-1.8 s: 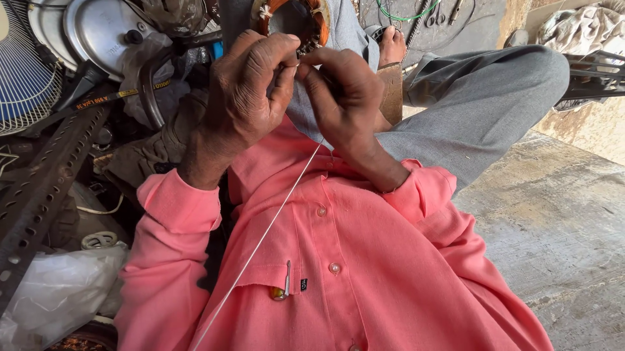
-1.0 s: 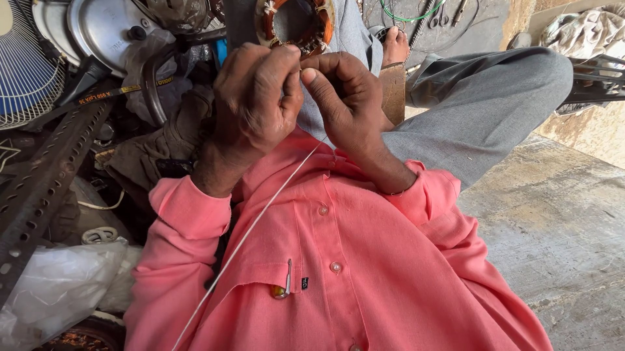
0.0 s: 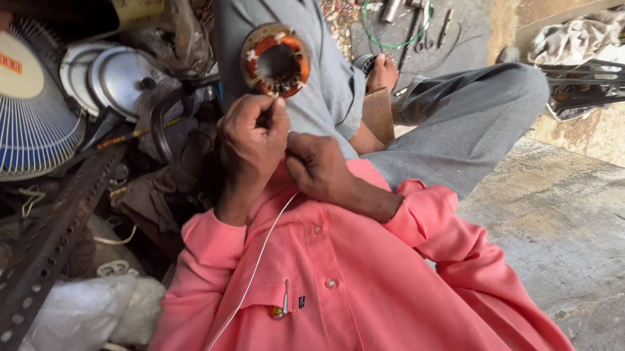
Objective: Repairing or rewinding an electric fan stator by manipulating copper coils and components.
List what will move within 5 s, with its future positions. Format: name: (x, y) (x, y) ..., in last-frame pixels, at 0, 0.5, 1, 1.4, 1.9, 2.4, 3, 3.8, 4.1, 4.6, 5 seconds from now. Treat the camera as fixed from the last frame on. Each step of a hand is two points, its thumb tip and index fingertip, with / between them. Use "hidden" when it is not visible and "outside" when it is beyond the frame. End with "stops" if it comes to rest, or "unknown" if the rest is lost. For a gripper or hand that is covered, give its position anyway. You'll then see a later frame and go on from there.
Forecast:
orange-handled scissors: hidden hidden hidden (346, 92) (332, 94) (303, 98) (312, 95) (293, 155) stops
long white thread: (262, 249) (231, 234) (230, 231) (219, 245) (223, 253) (223, 258) (223, 268) (216, 236) stops
left hand: (281, 100)/(273, 107) (274, 124)/(275, 117) (274, 130)/(278, 123) (273, 124)/(274, 116) (269, 120)/(265, 122) (274, 124)/(271, 124) (282, 156)/(275, 159) (272, 101)/(270, 83) (267, 100)/(266, 80) (273, 93)/(273, 84) (257, 57)/(242, 53)
right hand: (294, 158)/(286, 154) (378, 58)/(374, 34) (385, 41)/(387, 10) (350, 110)/(335, 76) (336, 119)/(314, 87) (316, 122)/(285, 101) (314, 131)/(276, 111) (303, 87)/(281, 76) (303, 83)/(277, 76) (299, 94)/(283, 87) (277, 46)/(286, 29)

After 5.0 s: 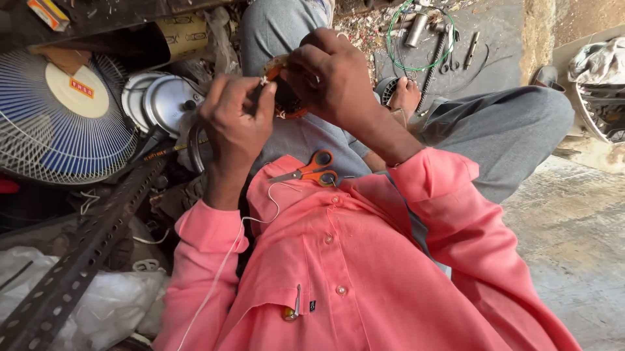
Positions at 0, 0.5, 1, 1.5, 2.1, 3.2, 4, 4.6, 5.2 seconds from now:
fan stator with copper coils: (288, 88) (289, 84) (288, 83) (320, 116) (310, 113) (270, 81) (288, 93) (284, 96) (285, 102)
left hand: (270, 85)/(256, 82) (267, 84)/(250, 79) (298, 121)/(285, 102) (282, 134)/(306, 87) (304, 112)/(284, 80) (263, 66)/(248, 52) (268, 78)/(256, 61) (267, 82)/(261, 60) (268, 109)/(291, 86)
right hand: (286, 75)/(293, 60) (321, 64)/(320, 56) (302, 110)/(299, 98) (364, 127)/(365, 89) (327, 119)/(338, 91) (281, 61)/(289, 50) (309, 73)/(307, 59) (291, 83)/(285, 62) (330, 101)/(320, 73)

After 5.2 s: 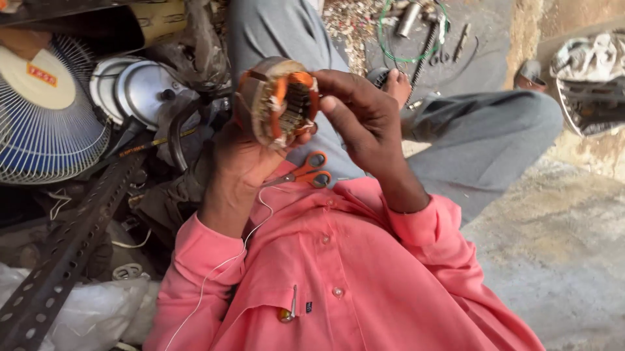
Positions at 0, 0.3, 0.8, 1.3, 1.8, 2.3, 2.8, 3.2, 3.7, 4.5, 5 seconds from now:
fan stator with copper coils: (279, 102) (297, 129) (341, 142) (358, 144) (335, 141) (283, 87) (285, 89) (289, 84) stops
left hand: (262, 111)/(286, 86) (276, 120)/(297, 101) (315, 151)/(309, 123) (326, 201)/(309, 150) (330, 196)/(328, 178) (283, 124)/(278, 106) (272, 115)/(271, 105) (264, 126)/(257, 88) (270, 127)/(250, 107) (277, 141)/(274, 136) (306, 140)/(271, 125)
right hand: (328, 105)/(318, 74) (333, 119)/(323, 86) (344, 129)/(326, 110) (412, 90)/(311, 129) (348, 126)/(309, 127) (301, 123)/(295, 101) (294, 127)/(293, 110) (301, 121)/(300, 94) (299, 148)/(303, 127) (313, 160)/(309, 146) (292, 43)/(305, 38)

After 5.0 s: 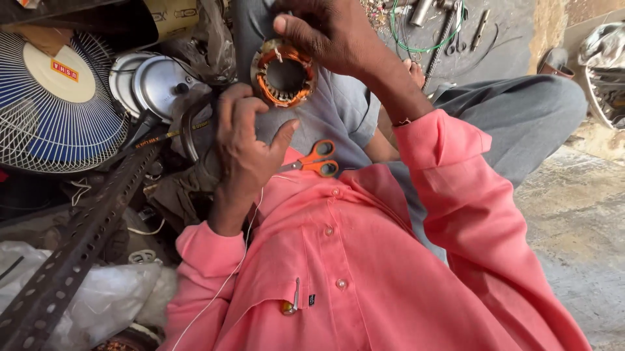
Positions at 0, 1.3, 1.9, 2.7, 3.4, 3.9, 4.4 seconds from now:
fan stator with copper coils: (284, 73) (283, 64) (273, 78) (282, 74) (285, 65) (303, 74) (288, 53)
left hand: (297, 124)/(261, 109) (258, 37)/(236, 18) (257, 75)/(241, 55) (275, 64)/(255, 55) (296, 110)/(276, 85) (291, 98)/(283, 88) (294, 104)/(293, 90)

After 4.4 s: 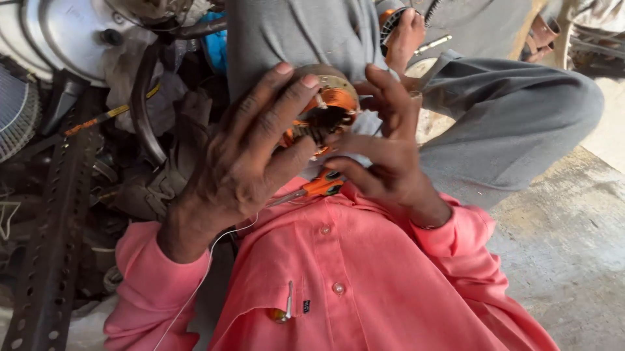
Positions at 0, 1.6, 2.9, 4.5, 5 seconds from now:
fan stator with copper coils: (318, 109) (309, 137) (309, 137) (274, 91) (304, 102)
long white thread: (209, 261) (209, 261) (282, 307) hidden (260, 286)
right hand: (327, 164)/(336, 139) (313, 153)/(323, 131) (344, 215)/(319, 203) unknown

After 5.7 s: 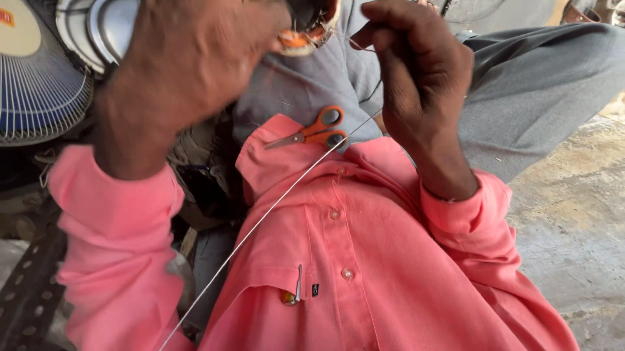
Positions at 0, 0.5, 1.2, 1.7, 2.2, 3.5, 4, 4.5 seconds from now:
fan stator with copper coils: (307, 23) (275, 22) (275, 22) (275, 22) (279, 10) (282, 64) (282, 64) (226, 36)
long white thread: (262, 220) (268, 252) (214, 233) (197, 238) (249, 214) hidden hidden hidden
left hand: (271, 43)/(259, 34) (253, 83)/(209, 31) (293, 115)/(284, 101) (276, 111)/(272, 104) outside (223, 137)/(223, 128) unknown
right hand: (381, 31)/(372, 11) (387, 40)/(375, 31) (315, 98)/(308, 83) (313, 95)/(309, 83) outside (292, 157)/(293, 129) (265, 137)/(261, 112) (250, 98)/(258, 101)

